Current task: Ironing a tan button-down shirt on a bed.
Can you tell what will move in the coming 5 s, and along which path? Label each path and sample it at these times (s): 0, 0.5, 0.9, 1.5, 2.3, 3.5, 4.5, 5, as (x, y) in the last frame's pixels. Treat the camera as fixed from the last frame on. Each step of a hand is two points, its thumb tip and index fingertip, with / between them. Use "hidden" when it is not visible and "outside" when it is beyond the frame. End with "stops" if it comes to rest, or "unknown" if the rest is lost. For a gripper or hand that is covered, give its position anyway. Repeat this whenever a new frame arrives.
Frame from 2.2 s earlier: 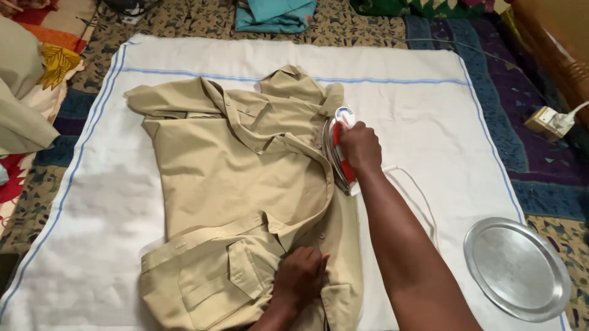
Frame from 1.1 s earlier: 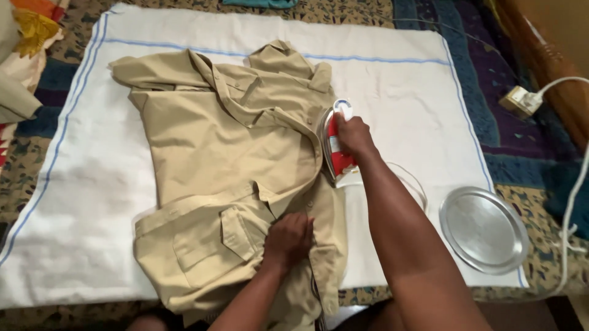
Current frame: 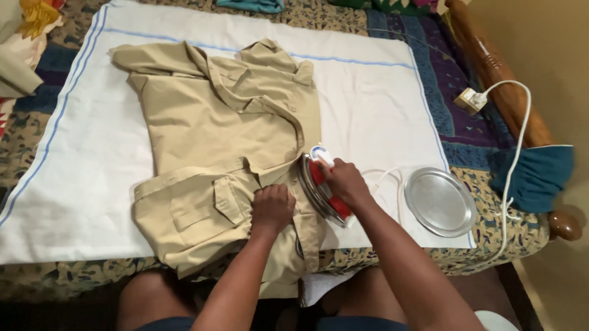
red and white electric iron: (326, 188) (332, 197) (333, 200) (352, 208) (334, 201) (324, 159) (317, 132) (330, 168)
left hand: (292, 193)/(285, 195) (293, 193)/(286, 195) (291, 193)/(285, 184) (290, 189)/(280, 175) (294, 191)/(281, 176) (292, 195)/(286, 183) stops
right hand: (321, 163)/(334, 173) (322, 178)/(339, 185) (322, 179)/(337, 187) (340, 196)/(344, 195) (320, 194)/(324, 191) (324, 128)/(334, 144) (317, 102)/(327, 114) (330, 137)/(341, 151)

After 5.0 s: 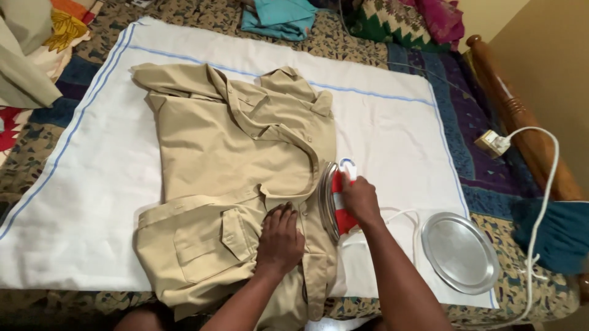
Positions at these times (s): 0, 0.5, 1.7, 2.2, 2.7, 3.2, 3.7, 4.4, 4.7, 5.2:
red and white electric iron: (341, 203) (332, 150) (405, 248) (472, 260) (468, 256) (465, 262) stops
tan button-down shirt with sleeve badge: (241, 186) (241, 178) (247, 182) (252, 181) (249, 186) (248, 196) stops
left hand: (299, 231)/(293, 213) (298, 230)/(294, 209) (303, 228)/(302, 213) (303, 230)/(302, 216) (298, 234)/(301, 219) (300, 239)/(301, 223) (300, 213)/(306, 194) (305, 247)/(301, 249) (307, 243)/(301, 243) (304, 245)/(301, 237)
right hand: (344, 172)/(354, 187) (334, 121)/(344, 135) (435, 223)/(425, 238) (492, 229)/(486, 243) (485, 225)/(521, 239) (332, 258)/(343, 248) (332, 263)/(334, 261) (351, 258)/(354, 256) (331, 262)/(337, 248) (315, 285)/(322, 257)

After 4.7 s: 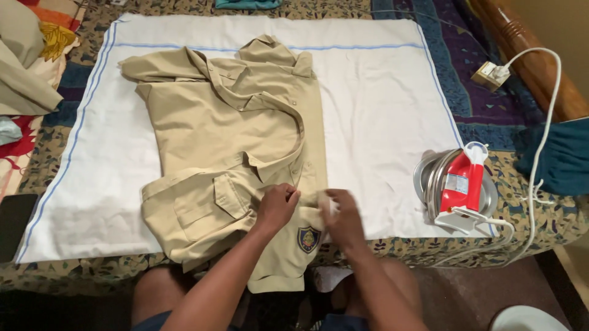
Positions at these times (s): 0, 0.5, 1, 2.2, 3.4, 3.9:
red and white electric iron: (458, 188) (458, 188) (465, 185) (340, 182) (345, 187) (346, 187)
left hand: (299, 192)/(294, 193) (298, 195)/(296, 189) (303, 193)/(301, 188) (300, 193)/(298, 188) (299, 197)/(297, 188) (300, 201)/(280, 175)
right hand: (322, 204)/(327, 192) (310, 226)/(314, 202) (478, 166)/(504, 162) (328, 160)/(344, 164) (329, 167)/(343, 177) (329, 180)/(341, 180)

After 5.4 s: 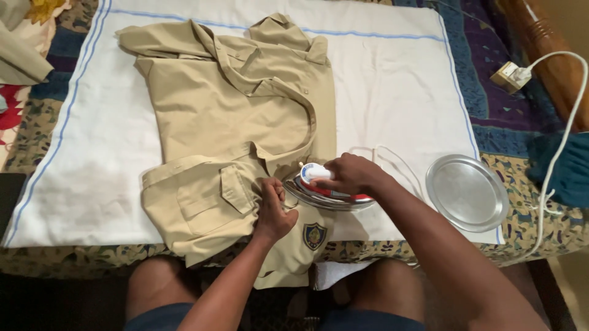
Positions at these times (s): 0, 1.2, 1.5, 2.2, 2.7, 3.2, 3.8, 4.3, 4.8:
red and white electric iron: (331, 188) (451, 196) (479, 202) (468, 208) stops
tan button-down shirt with sleeve badge: (239, 143) (240, 141) (241, 144) (236, 153) (239, 145) (233, 152) (246, 169) (228, 181) (109, 111)
left hand: (291, 210)/(280, 185) (300, 210)/(299, 191) (302, 215)/(303, 195) (287, 205)/(287, 192) (303, 150)/(297, 142) (295, 131)/(292, 139) (261, 67)/(264, 74) (164, 25)/(173, 27) unknown
right hand: (315, 184)/(333, 180) (467, 160)/(461, 178) (498, 168)/(491, 184) (376, 181)/(379, 186) (330, 185)/(337, 182) (340, 180)/(344, 177) (309, 251)/(332, 231) (325, 270)/(330, 250) (350, 189)/(356, 173)

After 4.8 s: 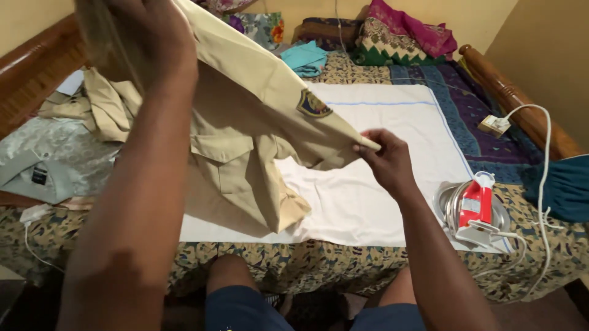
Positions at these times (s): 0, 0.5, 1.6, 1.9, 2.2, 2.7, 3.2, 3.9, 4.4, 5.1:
tan button-down shirt with sleeve badge: (230, 115) (218, 154) (231, 181) (228, 179) (229, 182) (233, 172) (238, 169) stops
left hand: outside (185, 50)/(146, 39) (316, 163)/(315, 160) (311, 149)/(306, 149) (311, 150)/(306, 150) (314, 153)/(311, 150) (336, 221)/(336, 206) (339, 244)/(340, 240) (207, 219)/(199, 217) (134, 238)/(139, 244)
right hand: (354, 149)/(357, 142) (346, 175)/(347, 174) (329, 167)/(332, 166) (325, 162)/(330, 162) (328, 158)/(328, 157) (341, 181)/(343, 182) (373, 259)/(381, 248) (388, 244)/(384, 221) (337, 213)/(351, 195) (313, 214)/(326, 195)

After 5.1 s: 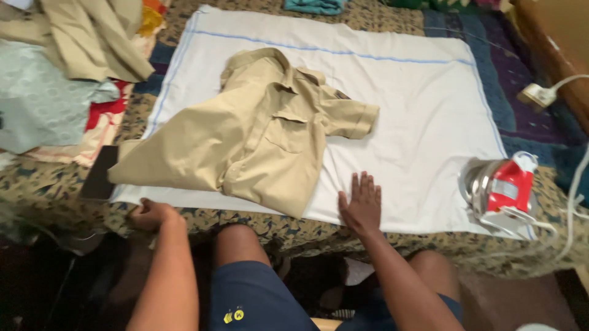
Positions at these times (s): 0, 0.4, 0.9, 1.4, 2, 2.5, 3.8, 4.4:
tan button-down shirt with sleeve badge: (248, 133) (248, 133) (248, 133) (248, 133) (248, 133) (248, 133) (256, 139) (271, 132)
left hand: (139, 199)/(144, 206) (146, 198)/(136, 209) (372, 173)/(366, 151) (396, 156)/(400, 141) (392, 79)/(391, 64) (390, 130)/(389, 130) (333, 136)/(336, 126) (356, 129)/(358, 120)
right hand: (341, 193)/(357, 173) (390, 177)/(411, 166) (411, 168)/(432, 154) (414, 141)/(431, 126) (438, 83)/(459, 74) (386, 98)/(391, 92) (371, 125)/(372, 128) (384, 144)/(388, 143)

